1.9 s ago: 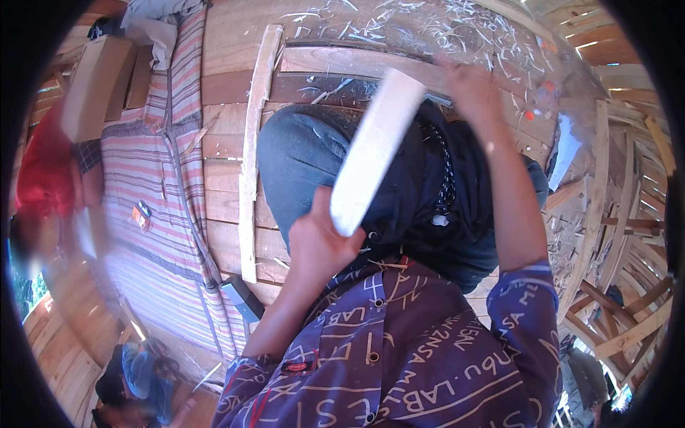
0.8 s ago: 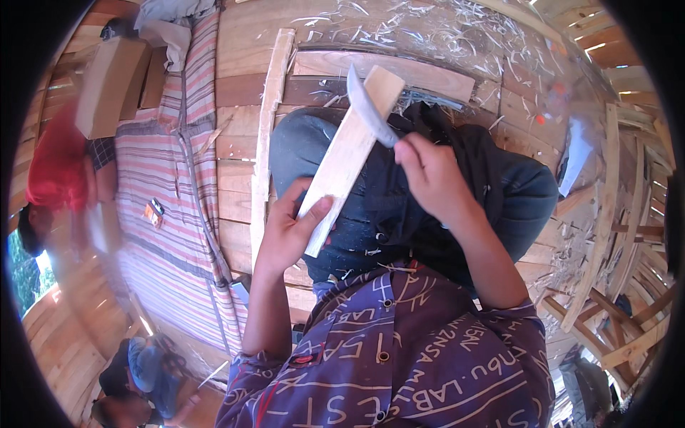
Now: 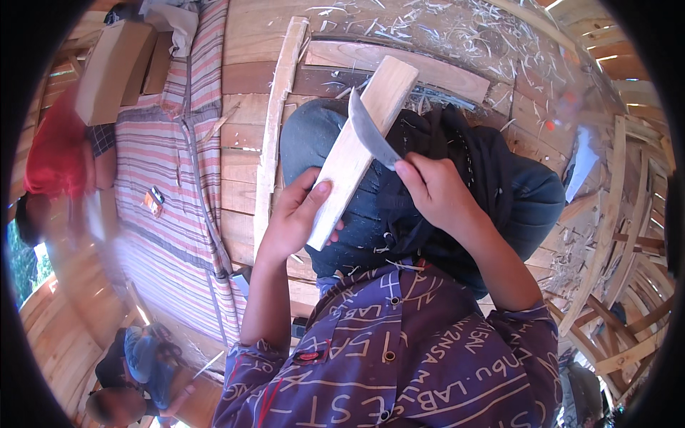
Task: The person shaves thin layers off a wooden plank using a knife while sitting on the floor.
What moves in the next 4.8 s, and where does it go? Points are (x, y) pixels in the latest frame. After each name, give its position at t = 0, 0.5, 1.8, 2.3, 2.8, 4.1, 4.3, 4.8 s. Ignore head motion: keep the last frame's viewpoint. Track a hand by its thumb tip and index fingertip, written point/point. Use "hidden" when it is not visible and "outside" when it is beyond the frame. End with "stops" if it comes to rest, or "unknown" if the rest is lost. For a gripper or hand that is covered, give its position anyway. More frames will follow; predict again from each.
short pale wooden plank: (358, 148) (360, 142) (356, 142) (351, 137) (308, 113) (362, 119) (352, 113) (366, 112)
curved knife: (376, 142) (408, 103) (363, 150) (398, 113) (433, 147) (420, 134) (393, 151) (351, 162)
left hand: (328, 182)/(339, 187) (334, 176)/(342, 183) (325, 172)/(336, 177) (321, 171)/(336, 170) (341, 166)/(362, 137) (352, 211)/(352, 198) (354, 210)/(356, 194) (363, 185)/(358, 186)
right hand: (396, 165)/(411, 178) (419, 135)/(423, 152) (391, 168)/(410, 178) (412, 144)/(415, 157) (388, 228)/(408, 180) (429, 184)/(434, 172) (406, 196)/(404, 172) (379, 170)/(408, 170)

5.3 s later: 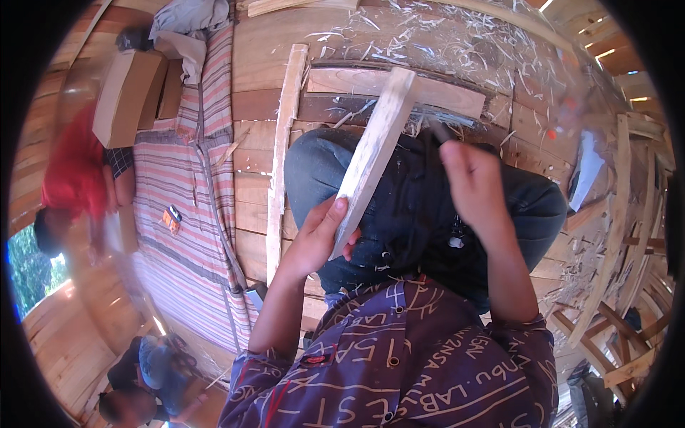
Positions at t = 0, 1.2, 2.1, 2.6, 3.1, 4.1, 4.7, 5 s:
short pale wooden plank: (372, 157) (366, 183) (361, 165) (365, 167) (363, 174) (375, 163) (375, 169) (369, 168)
curved knife: (437, 128) (387, 159) (364, 173) (497, 110) (503, 108) (514, 105) (519, 84) (392, 156)
left hand: (343, 196)/(361, 211) (359, 254)/(361, 223) (352, 238)/(328, 198) (346, 243)/(333, 214) (346, 246)/(331, 213) (370, 224)/(335, 206) (366, 230)/(334, 215) (366, 228)/(336, 216)
right hand: (441, 145)/(445, 167) (403, 183)/(422, 193) (380, 180)/(418, 170) (497, 118)/(501, 132) (498, 69)/(508, 92) (508, 116)/(511, 137) (518, 92)/(525, 109) (413, 171)/(442, 172)

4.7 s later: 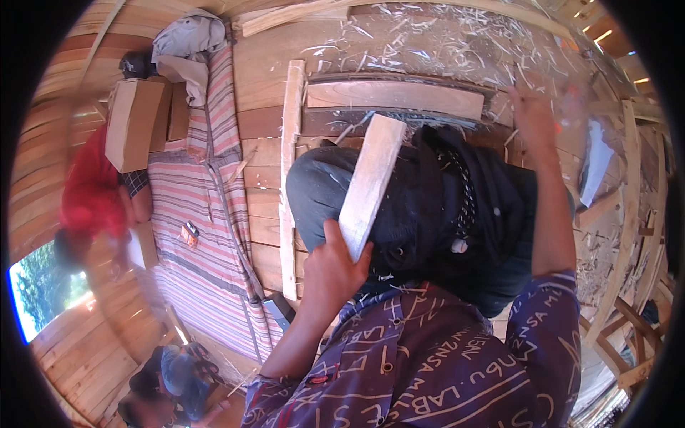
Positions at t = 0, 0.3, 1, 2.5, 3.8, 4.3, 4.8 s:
curved knife: (510, 79) (386, 171) (546, 104) hidden (375, 161) (531, 71) (369, 169)
left hand: (366, 244)/(335, 232) (367, 242)/(338, 232) (371, 236)/(338, 229) (371, 242)/(341, 234) (369, 249)/(345, 232) (370, 251)/(349, 237) (373, 245)/(353, 237)
right hand: (509, 88)/(519, 104) (405, 184)/(437, 181) (534, 113)/(538, 135) (550, 88)/(556, 105) (390, 172)/(427, 169) (523, 85)/(526, 103) (384, 175)/(419, 171)

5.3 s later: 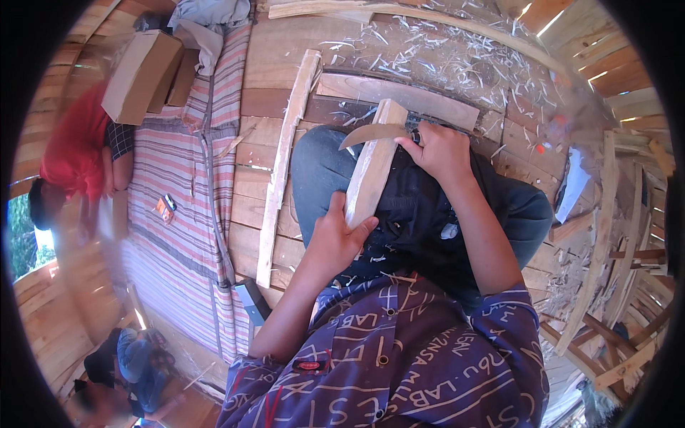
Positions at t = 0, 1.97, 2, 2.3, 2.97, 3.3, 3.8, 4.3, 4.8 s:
short pale wooden plank: (375, 163) (359, 158) (359, 157) (362, 159) (371, 166) (371, 165) (359, 159) (364, 164) (361, 167)
curved knife: (385, 132) (409, 112) (411, 111) (402, 130) (479, 111) (472, 99) (369, 148) (390, 140) (409, 133)
left hand: (375, 221)/(351, 210) (347, 221)/(330, 195) (347, 221)/(331, 195) (347, 220)/(331, 194) (355, 222)/(335, 198) (356, 230)/(335, 204) (342, 230)/(321, 207) (343, 236)/(322, 204) (361, 224)/(319, 209)
right hand: (399, 139)/(426, 141) (420, 124)/(448, 129) (425, 122)/(451, 129) (412, 144)/(435, 157) (489, 121)/(495, 141) (479, 115)/(483, 132) (385, 160)/(417, 163) (446, 93)/(461, 108) (423, 146)/(444, 162)

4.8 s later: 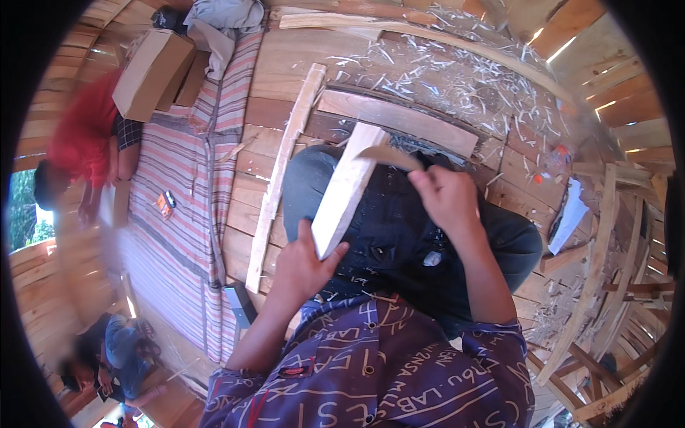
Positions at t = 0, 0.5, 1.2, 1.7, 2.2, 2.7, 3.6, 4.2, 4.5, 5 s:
short pale wooden plank: (348, 189) (353, 186) (358, 190) (357, 192) (356, 187) (357, 188) (348, 188) (319, 176) (342, 200) (361, 208)
curved knife: (397, 158) (379, 158) (374, 169) (519, 117) (447, 162) (352, 211) (490, 177) (465, 170) (467, 152) (439, 118)
left hand: (343, 245)/(305, 227) (349, 243)/(320, 235) (350, 248)/(318, 235) (346, 250)/(316, 237) (349, 246)/(314, 228) (337, 258)/(316, 221) (340, 243)/(338, 232) (395, 225)/(383, 180) (232, 179)/(305, 180) (318, 275)/(326, 246)
right hand: (409, 173)/(431, 189) (391, 164)/(423, 157) (388, 184)/(417, 195) (522, 118)/(525, 139) (445, 171)/(458, 184) (364, 223)/(398, 225) (490, 180)/(492, 204) (411, 206)/(427, 216) (434, 196)/(449, 201) (411, 161)/(428, 176)

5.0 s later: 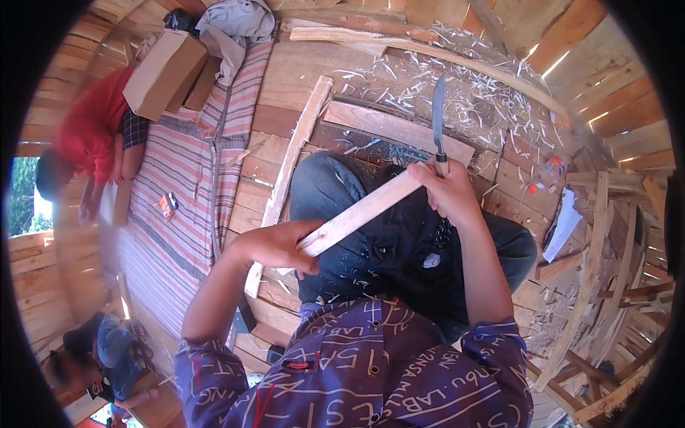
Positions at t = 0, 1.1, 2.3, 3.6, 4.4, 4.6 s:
short pale wooden plank: (364, 211) (333, 180) (382, 186) (375, 197) (371, 202) (370, 197)
curved knife: (438, 128) (322, 203) hidden (369, 215) (371, 211) (369, 171)
left hand: (322, 274)/(329, 248) (332, 242)/(342, 218) (358, 262)/(368, 231) (363, 268)/(367, 246) (355, 275)/(362, 259) (358, 272)/(362, 253)
right hand: (412, 167)/(427, 182) (338, 209)/(373, 204) (443, 115)/(450, 134) (383, 227)/(417, 237) (385, 221)/(416, 224) (390, 183)/(420, 190)

